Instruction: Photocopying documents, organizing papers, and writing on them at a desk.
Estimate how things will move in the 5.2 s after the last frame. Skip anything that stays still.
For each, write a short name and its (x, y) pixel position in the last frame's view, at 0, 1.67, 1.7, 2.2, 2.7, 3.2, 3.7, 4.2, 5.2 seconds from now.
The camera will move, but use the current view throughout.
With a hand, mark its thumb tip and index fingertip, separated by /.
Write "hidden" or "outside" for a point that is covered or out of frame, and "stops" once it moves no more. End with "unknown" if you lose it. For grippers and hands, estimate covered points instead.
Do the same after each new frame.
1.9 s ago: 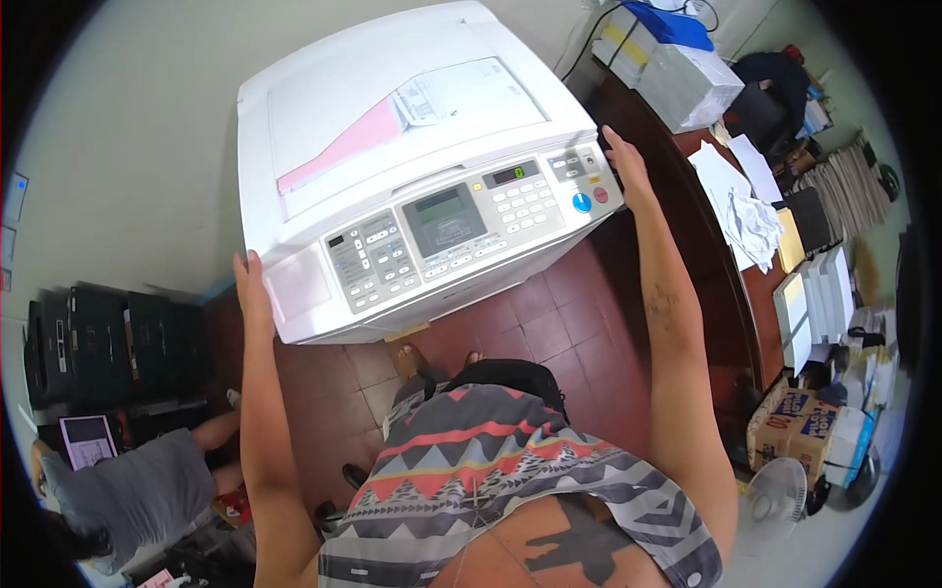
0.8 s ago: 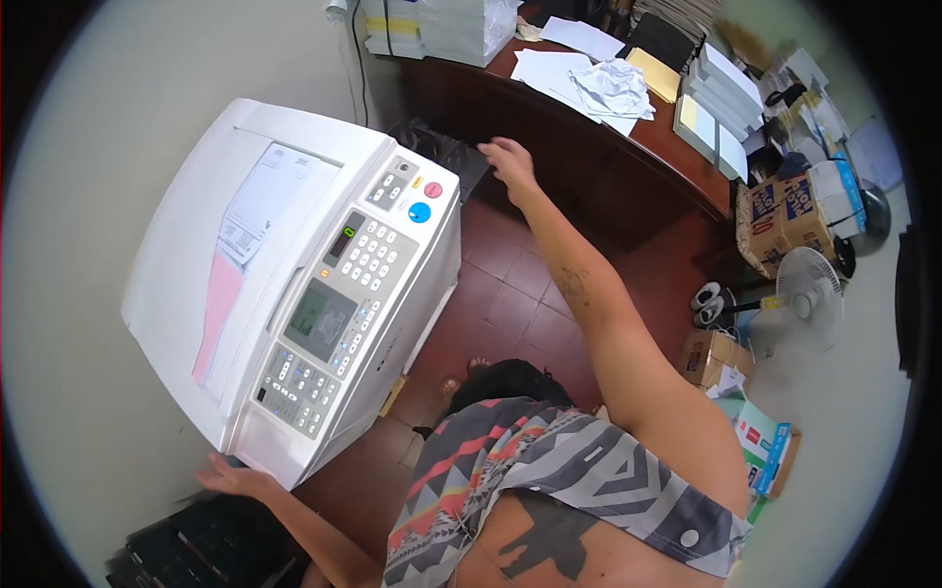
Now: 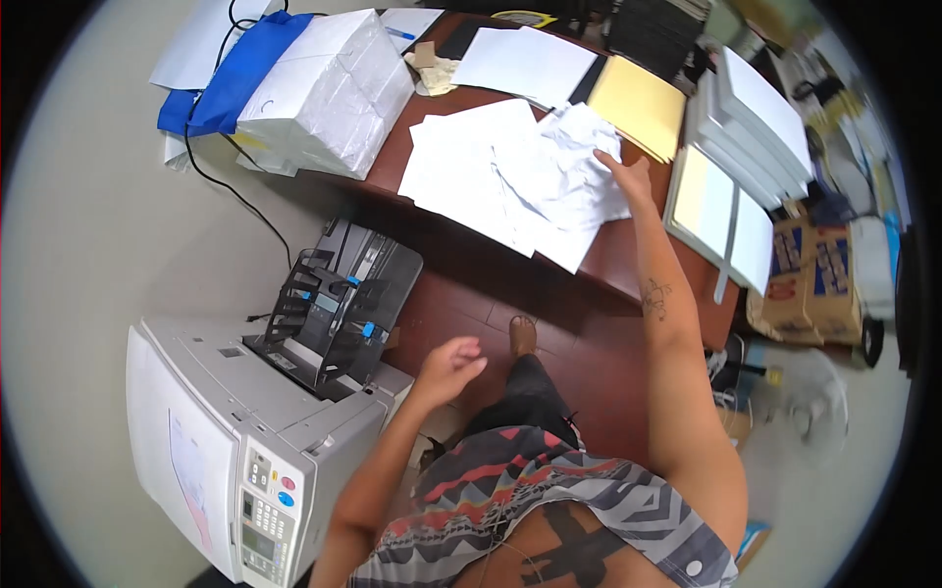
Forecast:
crumpled white paper: (570, 165) (544, 209) (542, 206) (629, 122) (649, 139) stops
bunch of loose white sheets: (471, 173) (471, 173) (471, 173) (471, 173) (505, 176) (491, 190) (470, 181) (460, 190) (467, 184)
left hand: (481, 364)/(474, 341) (513, 216)/(525, 207) (517, 218)/(530, 208) (541, 224)/(544, 224) (482, 223)/(463, 234) (470, 232)/(468, 233) (468, 244)/(470, 243) (457, 252)/(460, 251) (457, 244)/(455, 231)
right hand: (596, 155)/(644, 163) (541, 274)/(556, 168) (543, 271)/(554, 168) (627, 149)/(632, 129) (592, 160)/(599, 121) (555, 191)/(562, 175) (501, 165)/(508, 138) (483, 170)/(492, 167) (488, 146)/(486, 155)

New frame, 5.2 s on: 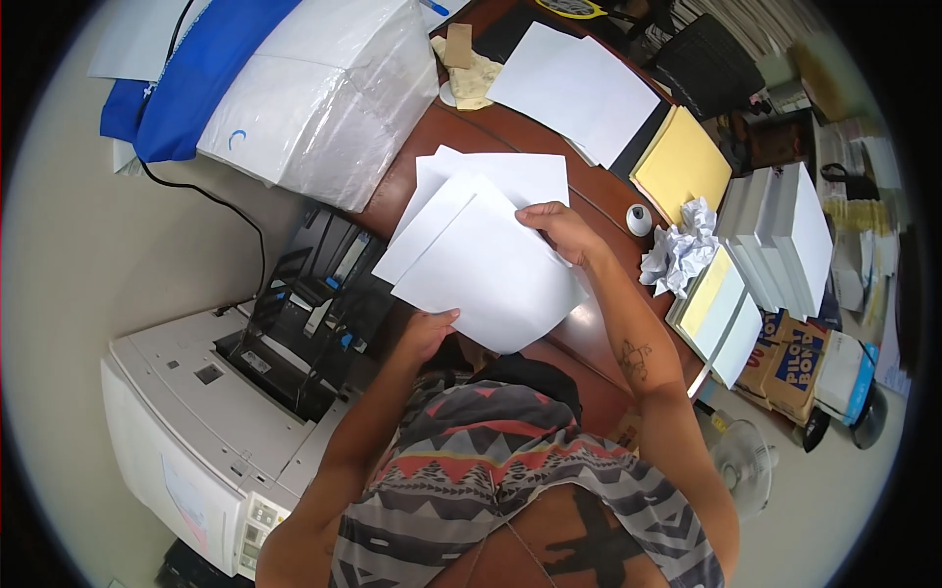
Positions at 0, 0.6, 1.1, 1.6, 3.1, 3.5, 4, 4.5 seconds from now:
bunch of loose white sheets: (480, 253) (491, 245) (494, 236) (501, 263) (485, 233) (479, 239) (491, 231) (469, 233)
single white sheet: hidden hidden (638, 171) (661, 210) (617, 218) (662, 294) (650, 274) (663, 281)
left hand: (455, 308)/(453, 286) (446, 263)/(445, 256) (457, 255)/(415, 217) (518, 220)/(496, 173) (451, 236)/(451, 225) (418, 290)/(415, 284) (454, 287)/(449, 281) (421, 270)/(416, 263)
right hand: (514, 216)/(508, 223) (571, 202)/(561, 206) (667, 170)/(662, 161) (710, 175)/(695, 165) (662, 219)/(656, 204) (688, 266)/(684, 250) (674, 245)/(697, 225) (534, 215)/(566, 193)

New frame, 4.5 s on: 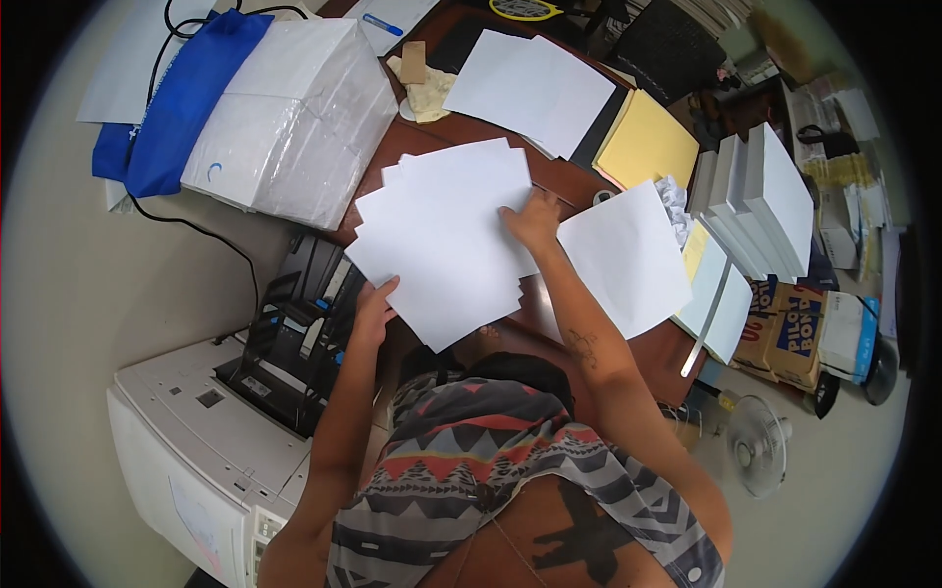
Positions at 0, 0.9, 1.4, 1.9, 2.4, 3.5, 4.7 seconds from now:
bunch of loose white sheets: (442, 240) (427, 252) (433, 254) (431, 253) (431, 256) (442, 249) (469, 173)
left hand: (398, 280)/(394, 274) (392, 292)/(392, 281) (393, 299)/(395, 291) (400, 299)/(402, 294) (409, 306)/(408, 296) (388, 295)/(390, 284) (429, 190)/(411, 166)
right hand: (502, 214)/(530, 190) (498, 225)/(504, 200) (526, 223)/(529, 220) (513, 263)/(513, 258) (484, 187)/(473, 167) (514, 238)/(518, 233) (522, 174)/(529, 158)

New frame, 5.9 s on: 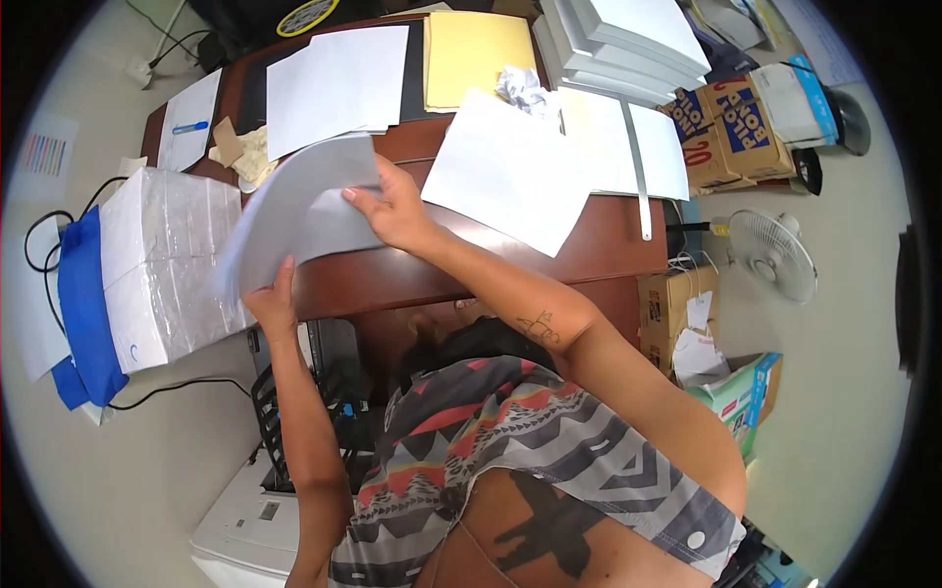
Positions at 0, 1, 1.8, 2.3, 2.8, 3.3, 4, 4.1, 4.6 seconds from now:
bunch of loose white sheets: (302, 210) (360, 276) (349, 276) (355, 280) (320, 249) (295, 240) (128, 293) (127, 288) (138, 300)
single white sheet: (508, 171) (364, 196) hidden hidden hidden hidden hidden hidden hidden
left hand: (286, 258)/(267, 248) (343, 310)/(342, 301) (292, 293)/(339, 289) (331, 301)/(341, 293) (324, 294)/(325, 284) (279, 272)/(268, 268) (287, 418)/(276, 414) (345, 422)/(340, 418) (474, 462)/(476, 461)
right hand: (349, 187)/(348, 171) (423, 187)/(405, 183) (423, 251)/(407, 265) (436, 262)/(421, 276) (384, 231)/(379, 222) (358, 207)/(351, 190) (168, 196)/(171, 184) (155, 200)/(159, 188) (164, 201)/(177, 196)

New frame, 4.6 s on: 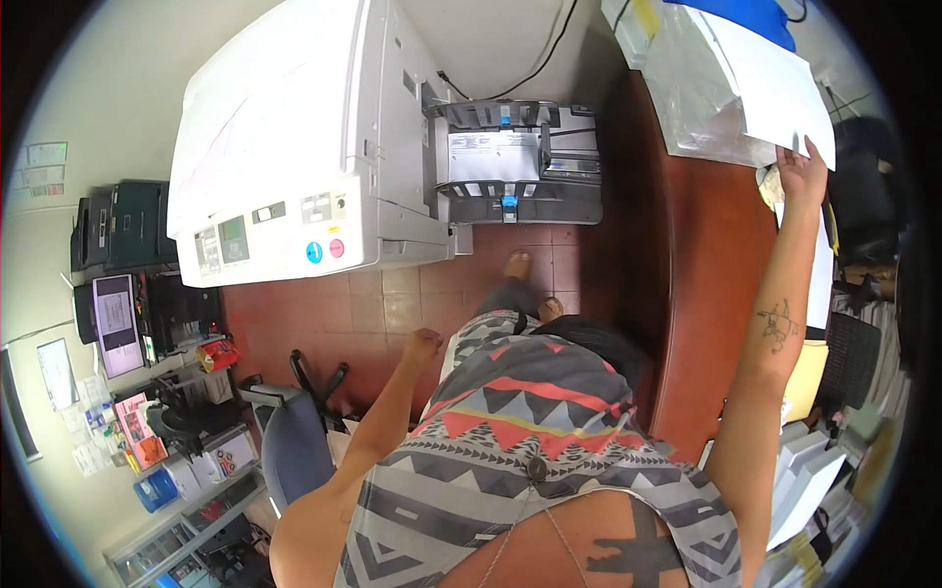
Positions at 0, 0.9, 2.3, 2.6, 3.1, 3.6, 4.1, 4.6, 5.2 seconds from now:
left hand: (442, 337)/(440, 337) (400, 321)/(394, 321) (462, 348)/(424, 322) (463, 347)/(424, 322) (464, 347)/(424, 324) (409, 320)/(378, 303) (225, 298)/(189, 297) (219, 292)/(187, 274) (219, 292)/(185, 276)
right hand: (803, 135)/(792, 136) (578, 233)/(576, 230) (503, 312)/(537, 297) (503, 313)/(536, 298) (502, 316)/(536, 298) (524, 240)/(526, 240) (323, 254)/(313, 222) (282, 290)/(261, 243) (293, 297)/(275, 247)

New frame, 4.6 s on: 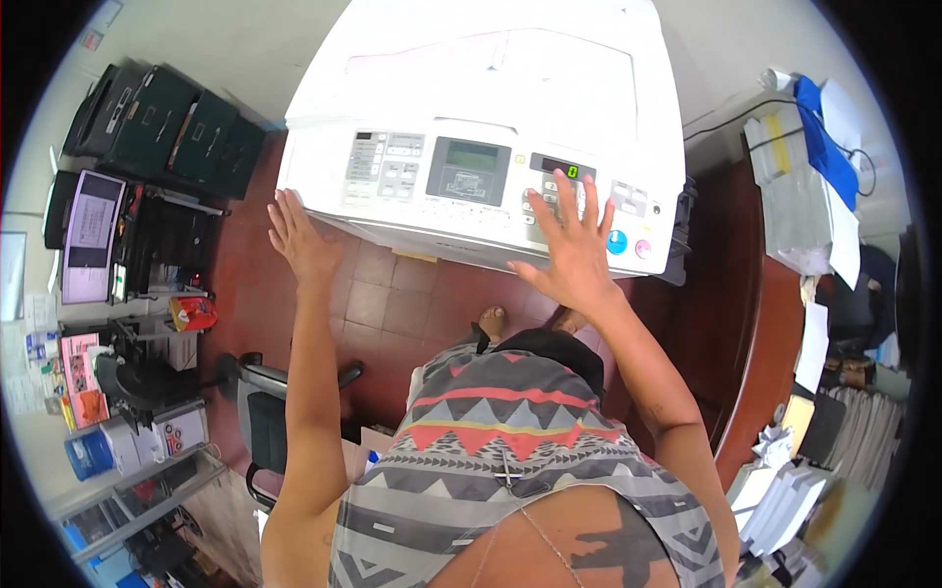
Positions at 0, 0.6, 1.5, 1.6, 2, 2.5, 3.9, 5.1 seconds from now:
left hand: (323, 237)/(286, 192) (324, 237)/(284, 193) (327, 234)/(286, 188) (326, 234)/(282, 191) (321, 242)/(287, 192) (303, 239)/(297, 202) (297, 236)/(295, 206) (308, 226)/(313, 223)
right hand: (523, 266)/(537, 197) (541, 281)/(573, 214) (572, 301)/(618, 247) (583, 297)/(638, 247) (322, 492)/(355, 475) unknown

